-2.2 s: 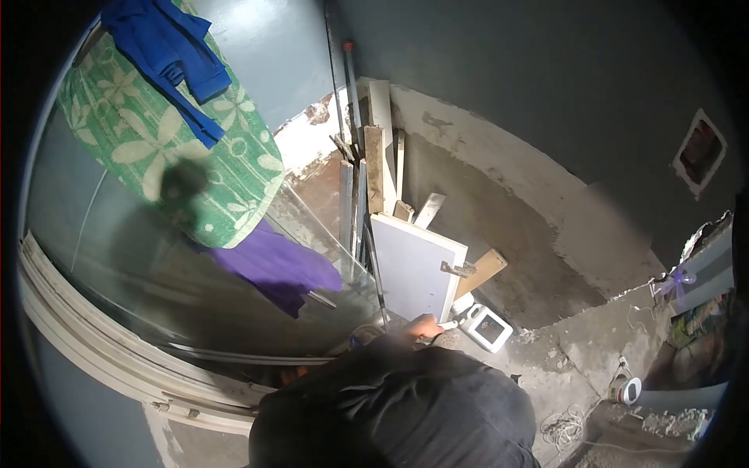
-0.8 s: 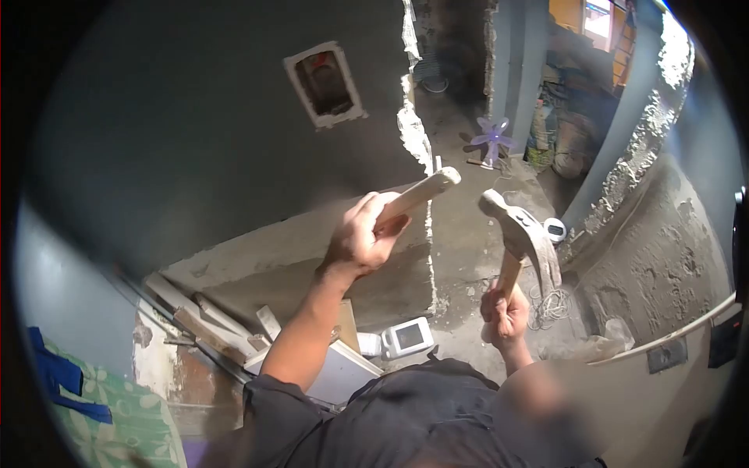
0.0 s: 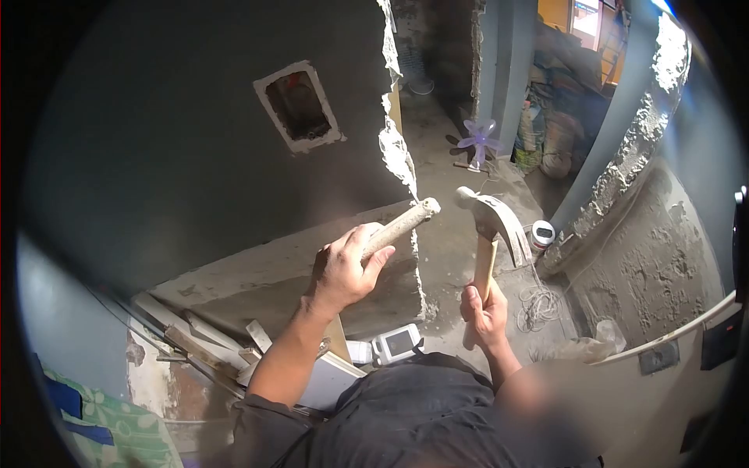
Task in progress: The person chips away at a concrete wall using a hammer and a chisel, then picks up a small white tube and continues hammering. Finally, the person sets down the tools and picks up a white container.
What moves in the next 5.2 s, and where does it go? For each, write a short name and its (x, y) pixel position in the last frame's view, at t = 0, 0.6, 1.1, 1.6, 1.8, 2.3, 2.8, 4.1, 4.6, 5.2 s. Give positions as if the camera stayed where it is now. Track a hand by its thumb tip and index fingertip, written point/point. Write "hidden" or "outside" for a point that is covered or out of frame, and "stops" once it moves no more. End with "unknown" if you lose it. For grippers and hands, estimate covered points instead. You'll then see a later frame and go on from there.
claw hammer with wooden handle: (486, 249) (473, 312) (442, 268) (443, 290) (468, 366) (459, 348) (444, 295) (455, 281) (465, 292) (519, 365)
pale tube-handled chisel: (396, 229) (375, 224) (370, 223) (368, 224) (368, 223) (366, 222) (364, 223) (362, 215) (375, 212) (376, 212)
left hand: (390, 247)/(379, 229) (370, 241)/(361, 225) (366, 240)/(356, 222) (366, 236)/(356, 218) (367, 238)/(357, 222) (366, 238)/(358, 221) (364, 236)/(356, 219) (359, 232)/(353, 213) (373, 228)/(366, 220) (374, 228)/(365, 218)
right hand: (466, 291)/(469, 293) (440, 313)/(444, 306) (431, 280)/(446, 284) (433, 297)/(444, 300) (439, 308)/(446, 318) (441, 294)/(443, 303) (436, 290)/(443, 296) (437, 306)/(442, 299) (432, 305)/(434, 301) (465, 307)/(463, 323)

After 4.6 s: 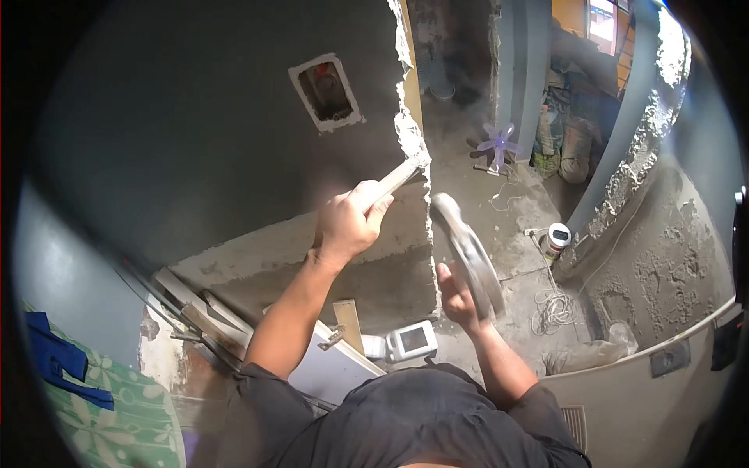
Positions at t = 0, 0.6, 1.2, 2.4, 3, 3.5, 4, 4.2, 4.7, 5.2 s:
claw hammer with wooden handle: (472, 263) (521, 327) (521, 299) (491, 253) (512, 309) (450, 272) (446, 227) (464, 254) (494, 251) (487, 266)
pale tube-handled chisel: (390, 184) (391, 184) (394, 184) (392, 179) (391, 179) (390, 182) (392, 182) (391, 182) (417, 192) (365, 184)
left hand: (388, 198)/(381, 191) (388, 199)/(381, 190) (392, 199)/(383, 193) (390, 195)/(382, 185) (388, 192)/(379, 183) (391, 194)/(381, 184) (391, 198)/(381, 190) (392, 193)/(379, 188) (405, 209)/(399, 199) (361, 201)/(349, 187)
right hand: (441, 275)/(442, 271) (468, 265)/(467, 284) (460, 253)/(461, 263) (446, 258)/(448, 272) (463, 264)/(461, 272) (437, 289)/(438, 288) (433, 247)/(434, 257) (438, 264)/(440, 275) (467, 267)/(468, 282) (482, 302)/(462, 299)

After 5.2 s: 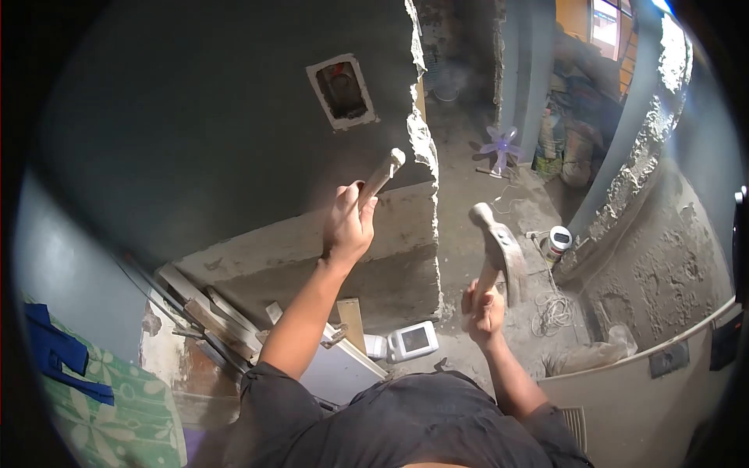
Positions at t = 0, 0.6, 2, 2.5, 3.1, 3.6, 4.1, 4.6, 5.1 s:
claw hammer with wooden handle: (494, 263) (471, 242) (455, 242) (452, 247) (476, 238) (494, 322) (448, 254) (446, 248) (453, 246)
pale tube-handled chisel: (377, 181) (375, 191) hidden (400, 190) (403, 193) (407, 207) (402, 199) stops
right hand: (490, 298)/(469, 295) (467, 267)/(457, 273) (443, 269)/(449, 265) (450, 263)/(450, 261) (457, 262)/(460, 270) (469, 286)/(473, 291) (450, 266)/(451, 271) (446, 269)/(455, 272) (452, 267)/(452, 264)

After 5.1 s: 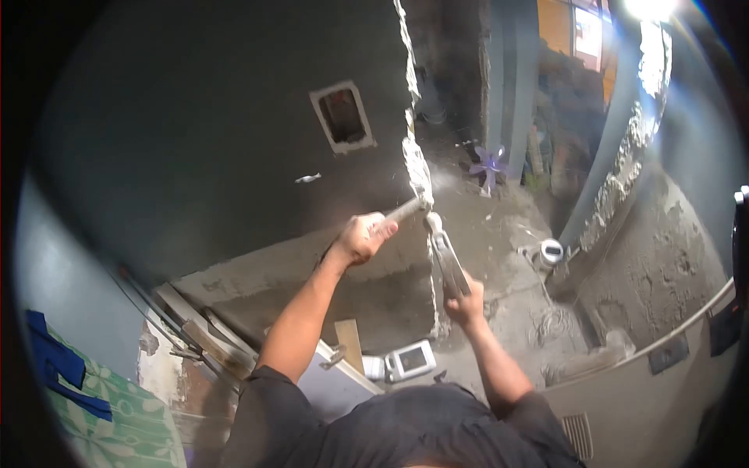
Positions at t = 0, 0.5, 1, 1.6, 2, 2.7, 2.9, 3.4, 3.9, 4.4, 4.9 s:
claw hammer with wooden handle: (448, 262) (446, 266) (447, 273) (438, 279) (443, 260) (445, 276) (471, 326) (438, 254) (438, 254) (466, 348) (520, 421)
pale tube-handled chisel: (398, 215) (396, 216) (396, 213) (397, 214) (397, 214) (397, 212) (396, 212) (395, 211) (395, 213) (440, 278) (394, 378)
left hand: (396, 226)/(378, 234) (396, 224)/(378, 237) (395, 223)/(377, 234) (395, 222)/(379, 237) (394, 225)/(378, 239) (394, 222)/(375, 237) (394, 218)/(376, 237) (395, 222)/(377, 238) (395, 221)/(376, 236) (431, 298)/(424, 287) (396, 383)/(390, 377)
right hand: (448, 282)/(447, 279) (440, 288)/(450, 287) (441, 290)/(453, 291) (438, 309)/(449, 300) (442, 285)/(452, 280) (443, 285)/(447, 289) (445, 277)/(455, 282) (439, 277)/(451, 278) (449, 281)/(454, 276) (473, 365)/(476, 362) (508, 438)/(509, 439)

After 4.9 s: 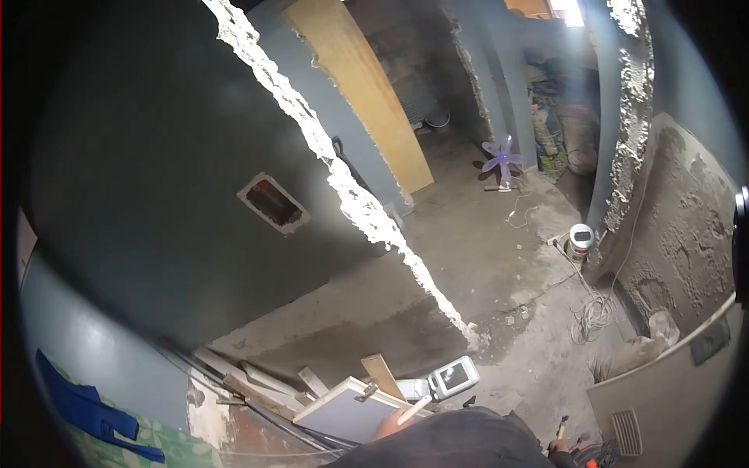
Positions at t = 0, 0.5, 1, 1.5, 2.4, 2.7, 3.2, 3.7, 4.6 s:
claw hammer with wooden handle: (561, 431) (540, 376) (525, 315) (484, 275) (451, 280) (550, 392) (527, 325) (495, 282) (518, 338)
pale tube-handled chisel: (412, 412) (400, 297) (385, 265) (380, 266) (383, 259) (383, 256) (382, 257) (395, 258) (369, 244)
left hand: (413, 417)/(409, 410) (407, 308)/(390, 294) (388, 274)/(377, 267) (382, 278)/(376, 285) (384, 272)/(376, 283) (383, 274)/(375, 284) (381, 272)/(373, 281) (390, 278)/(382, 276) (369, 258)/(361, 270)
right hand: (548, 450)/(550, 450) (540, 392)/(545, 387) (521, 355)/(501, 354) (478, 319)/(465, 322) (448, 322)/(447, 325) (485, 368)/(475, 359) (491, 349)/(467, 337) (478, 323)/(468, 315) (461, 331)/(455, 326)

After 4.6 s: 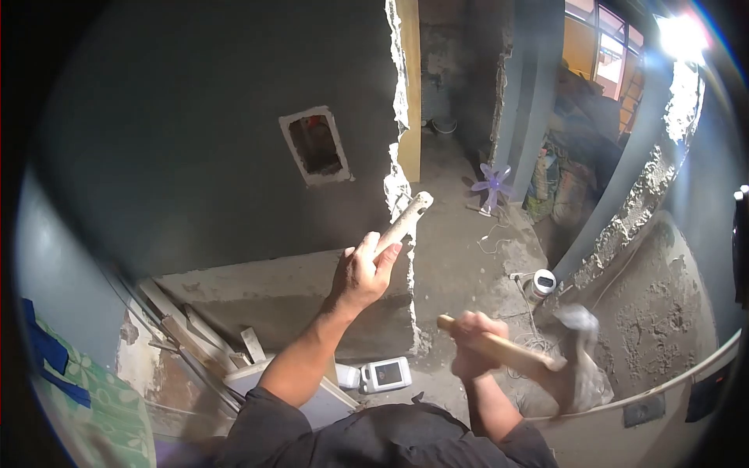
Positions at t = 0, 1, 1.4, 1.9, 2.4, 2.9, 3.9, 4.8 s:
claw hammer with wooden handle: (529, 359) (575, 366) (497, 272) (475, 268) (461, 260) (464, 253) (610, 365) (511, 270)
left hand: (397, 243)/(381, 252) (400, 243)/(386, 252) (404, 242)/(387, 253) (402, 236)/(388, 247) (403, 241)/(389, 249) (408, 236)/(391, 252) (399, 257)/(381, 271) (400, 244)/(386, 264)
right hand: (483, 342)/(466, 336) (521, 338)/(503, 329) (490, 315)/(465, 320) (474, 300)/(454, 312) (467, 296)/(453, 310) (477, 298)/(463, 299) (597, 382)/(546, 348) (499, 313)/(475, 313)

